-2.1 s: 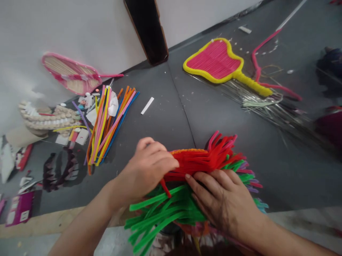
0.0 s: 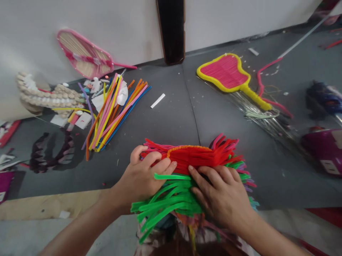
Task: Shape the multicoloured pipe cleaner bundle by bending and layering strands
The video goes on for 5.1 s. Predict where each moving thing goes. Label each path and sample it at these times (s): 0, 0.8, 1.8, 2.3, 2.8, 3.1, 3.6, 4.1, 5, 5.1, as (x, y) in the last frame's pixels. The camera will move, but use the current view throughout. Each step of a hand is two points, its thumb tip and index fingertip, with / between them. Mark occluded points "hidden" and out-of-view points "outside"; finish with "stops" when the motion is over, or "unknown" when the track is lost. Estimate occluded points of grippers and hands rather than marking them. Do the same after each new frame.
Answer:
left hand: (170, 172)/(176, 165) (152, 158)/(155, 160) (146, 167)/(144, 175) (162, 164)/(163, 167) (188, 164)/(181, 166) (181, 162)/(177, 165) (163, 154)/(170, 154) (168, 167)/(173, 161) (170, 186)/(176, 164) (170, 183)/(178, 163)
right hand: (194, 184)/(188, 167) (191, 187)/(187, 168) (192, 186)/(186, 167) (191, 185)/(186, 167) (192, 185)/(187, 168) (194, 185)/(190, 168) (194, 185)/(189, 167) (197, 183)/(193, 162) (209, 182)/(199, 167) (213, 185)/(203, 171)

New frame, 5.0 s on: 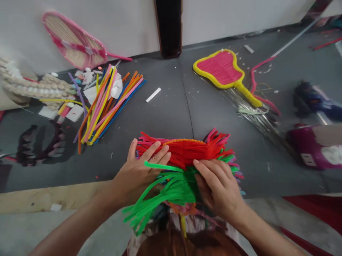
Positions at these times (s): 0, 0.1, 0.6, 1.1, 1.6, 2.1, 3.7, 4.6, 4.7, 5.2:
multicoloured pipe cleaner bundle: (186, 176) (185, 177) (182, 182) (179, 184) (183, 180) (184, 178) (181, 189) (186, 182) stops
left hand: (163, 180)/(170, 159) (163, 177)/(171, 158) (167, 179)/(176, 159) (164, 188)/(175, 174) (169, 190)/(177, 171) (165, 185)/(174, 169) unknown
right hand: (200, 175)/(191, 161) (204, 178)/(194, 165) (181, 163)/(183, 159) (186, 168)/(179, 161) (190, 181)/(184, 164) (189, 183)/(182, 163) (190, 189)/(175, 178) (186, 198)/(176, 190) (186, 200)/(176, 190) (172, 196)/(169, 176)

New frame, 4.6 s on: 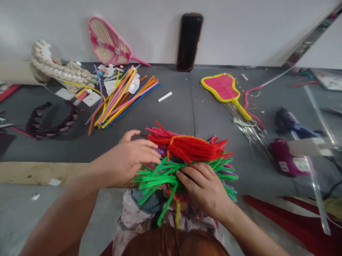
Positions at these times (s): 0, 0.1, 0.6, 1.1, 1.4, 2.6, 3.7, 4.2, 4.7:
left hand: (147, 156)/(160, 163) (143, 143)/(158, 147) (164, 141)/(164, 143) (165, 134)/(165, 136) (165, 133)/(163, 135) (179, 130)/(180, 135) (176, 133)/(177, 130) (174, 132)/(175, 132) (175, 131)/(176, 136)
right hand: (184, 180)/(176, 174) (184, 182)/(176, 174) (175, 174)/(173, 159) (178, 169)/(172, 160) (177, 170)/(172, 155) (178, 154)/(177, 142) (190, 148)/(189, 137) stops

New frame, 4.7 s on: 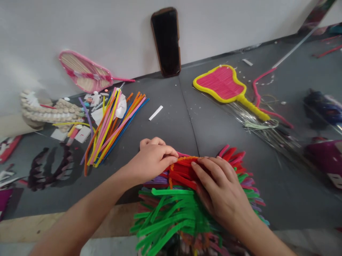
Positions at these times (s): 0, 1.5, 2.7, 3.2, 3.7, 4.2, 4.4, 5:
multicoloured pipe cleaner bundle: (195, 196) (199, 221) (192, 211) (192, 209) (195, 213) (195, 207) (195, 205) (196, 209)
left hand: (174, 157)/(177, 161) (176, 170)/(184, 167) (172, 163)/(177, 163) (174, 165)/(177, 162) (175, 163)/(178, 164) (168, 166)/(173, 164) (168, 164)/(170, 165) (178, 166)/(174, 168)
right hand: (197, 180)/(191, 165) (193, 177)/(196, 173) (175, 174)/(185, 167) (177, 163)/(188, 167) (177, 171)/(190, 168) (182, 168)/(189, 169) (184, 171)/(187, 170) (182, 168)/(183, 166)

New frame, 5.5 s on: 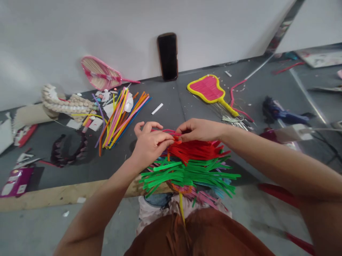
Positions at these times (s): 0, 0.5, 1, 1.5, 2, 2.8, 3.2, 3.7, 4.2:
left hand: (172, 139)/(173, 141) (172, 139)/(175, 136) (173, 135)/(174, 138) (175, 138)/(176, 137) (167, 139)/(170, 139) (171, 147)/(174, 141) (176, 142)/(178, 144) (176, 138)/(176, 139) (167, 144)/(167, 146)
right hand: (178, 142)/(178, 143) (181, 146)/(180, 145) (181, 146)/(180, 144) (183, 149)/(182, 142) (183, 147)/(185, 141) (182, 146)/(185, 141) (182, 146)/(183, 142) (184, 151)/(177, 142) (184, 149)/(181, 143)

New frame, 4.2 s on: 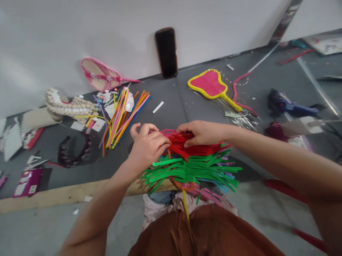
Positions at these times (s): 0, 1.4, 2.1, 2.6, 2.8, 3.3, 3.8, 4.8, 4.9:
left hand: (169, 142)/(169, 144) (176, 158)/(180, 142) (166, 145)/(170, 133) (178, 167)/(182, 143) (179, 169)/(183, 144) (174, 153)/(181, 141) (175, 145)/(182, 139) (177, 145)/(181, 130) (178, 144)/(183, 133)
right hand: (185, 146)/(183, 141) (185, 145)/(176, 136) (188, 143)/(186, 143) (188, 144)/(184, 142) (193, 143)/(188, 142) (192, 158)/(190, 146) (192, 158)/(190, 146) (197, 132)/(191, 132) (197, 134)/(191, 133)

